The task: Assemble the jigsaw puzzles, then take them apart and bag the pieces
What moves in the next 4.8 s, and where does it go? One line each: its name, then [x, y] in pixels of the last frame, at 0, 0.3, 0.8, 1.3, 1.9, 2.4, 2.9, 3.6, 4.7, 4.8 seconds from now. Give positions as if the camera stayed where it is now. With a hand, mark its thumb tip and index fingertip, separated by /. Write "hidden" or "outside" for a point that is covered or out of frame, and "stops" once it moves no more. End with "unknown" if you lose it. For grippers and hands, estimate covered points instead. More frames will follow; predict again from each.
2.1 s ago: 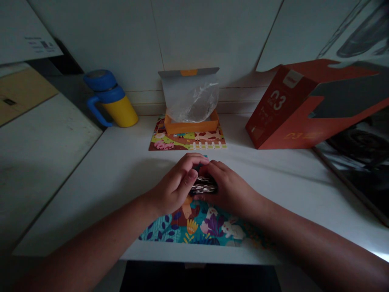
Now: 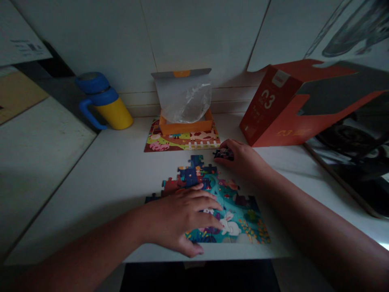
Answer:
teal forest animal jigsaw puzzle: [202, 204] [202, 195] stops
stack of dark puzzle pieces: [224, 154] [226, 151] [228, 149] [206, 179] [208, 179] [213, 175] [215, 174] [227, 160] [237, 148] [236, 148]
left hand: [202, 256]/[224, 231] [205, 238]/[220, 224] [207, 224]/[216, 212] [197, 187]/[195, 186] [199, 193]/[199, 192] [188, 175]/[186, 176] [188, 176]/[185, 178] [187, 176]/[184, 178] stops
right hand: [216, 158]/[220, 150] [218, 155]/[222, 148] [218, 153]/[223, 146] [198, 191]/[196, 178] [203, 192]/[196, 176] [207, 189]/[205, 169] [213, 190]/[206, 167] [218, 169]/[225, 162] [227, 147]/[237, 150] [228, 144]/[238, 147]

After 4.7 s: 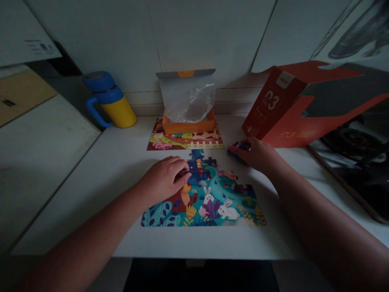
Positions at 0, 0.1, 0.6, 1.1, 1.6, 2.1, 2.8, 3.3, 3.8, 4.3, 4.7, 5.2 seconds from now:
left hand: [189, 174]/[187, 175] [188, 174]/[187, 174] [187, 172]/[186, 173] [154, 202]/[155, 188] [150, 223]/[157, 210] [144, 224]/[159, 212] [143, 209]/[153, 201] [175, 225]/[180, 203] [166, 220]/[180, 204] [169, 223]/[184, 207] [169, 222]/[184, 208] [163, 216]/[182, 201]
right hand: [229, 147]/[239, 150] [230, 145]/[240, 148] [237, 139]/[247, 133] [250, 199]/[242, 190] [265, 226]/[252, 208] [269, 222]/[250, 211] [262, 207]/[255, 203] [241, 224]/[232, 208] [244, 224]/[235, 212] [251, 227]/[230, 213] [249, 225]/[229, 212] [246, 214]/[230, 205]

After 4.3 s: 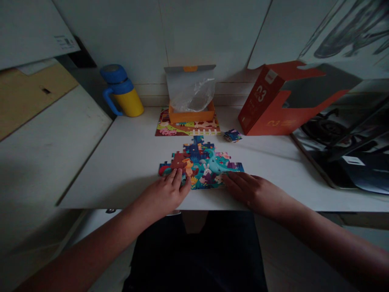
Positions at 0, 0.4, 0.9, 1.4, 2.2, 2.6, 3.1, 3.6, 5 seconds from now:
stack of teal edge puzzle pieces: hidden hidden hidden [208, 181] [205, 180] [205, 179] [199, 182] [196, 178] [204, 138]
left hand: [177, 188]/[188, 178] [176, 187]/[187, 179] [172, 183]/[186, 173] [191, 189]/[198, 176] [193, 186]/[199, 176] [188, 184]/[200, 175] [182, 182]/[194, 171] [182, 183]/[195, 175] [196, 147]/[205, 140]
right hand: [238, 189]/[223, 180] [237, 188]/[222, 180] [235, 181]/[224, 176] [216, 189]/[209, 177] [217, 184]/[208, 176] [218, 182]/[210, 175] [210, 188]/[204, 186] [206, 184]/[201, 178] [212, 139]/[208, 134]

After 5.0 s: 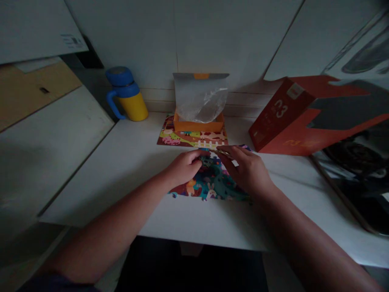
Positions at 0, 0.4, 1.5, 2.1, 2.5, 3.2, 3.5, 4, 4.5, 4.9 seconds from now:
stack of teal edge puzzle pieces: [211, 154] [212, 165] [209, 156] [208, 161] [246, 140] [246, 148] stops
left hand: [201, 162]/[212, 155] [206, 158]/[208, 155] [206, 164]/[209, 154] [202, 168]/[209, 159] [204, 165]/[206, 152] [198, 159]/[200, 152] [189, 154]/[190, 152] [197, 177]/[192, 159] [197, 179]/[191, 162] [196, 167]/[195, 162]
right hand: [221, 157]/[216, 150] [208, 172]/[201, 160] [214, 162]/[211, 139] [211, 166]/[205, 153] [243, 144]/[247, 133] [251, 147]/[251, 144] [257, 142]/[260, 139] [213, 172]/[218, 160] [215, 173]/[221, 163] [218, 164]/[224, 162]

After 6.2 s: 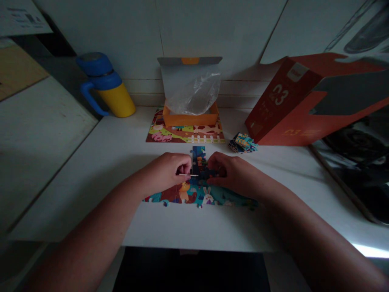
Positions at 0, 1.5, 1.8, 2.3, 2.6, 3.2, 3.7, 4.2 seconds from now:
bunch of blue and orange puzzle pieces: [185, 173] [185, 173] [176, 174] [180, 164] [185, 153] [190, 152] stops
bunch of dark blue and teal puzzle pieces: [213, 172] [221, 173] [229, 175] [222, 157] [211, 156] [218, 152] [219, 149] [220, 149]
left hand: [189, 176]/[184, 174] [191, 182]/[189, 178] [182, 182]/[177, 178] [187, 169]/[183, 167] [194, 153]/[192, 154] [195, 150]/[194, 150] [193, 147]/[192, 146] [192, 147]/[190, 146]
right hand: [210, 181]/[210, 169] [216, 180]/[214, 174] [226, 186]/[226, 181] [214, 162]/[218, 160] [204, 160]/[204, 153] [209, 155]/[215, 157] [213, 147]/[216, 154] [211, 148]/[214, 154]

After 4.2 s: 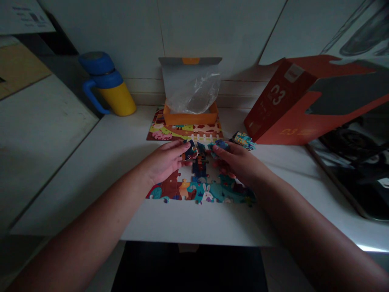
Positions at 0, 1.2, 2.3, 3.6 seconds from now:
bunch of blue and orange puzzle pieces: [192, 150] [195, 161] [194, 161] [189, 149]
bunch of dark blue and teal puzzle pieces: [219, 147] [218, 154] [217, 153] [207, 170]
left hand: [192, 145]/[190, 144] [202, 166]/[199, 164] [199, 173]/[195, 159] [199, 153]/[193, 146]
right hand: [211, 146]/[213, 152] [208, 156]/[216, 163] [208, 154]/[214, 162] [200, 176]/[202, 171]

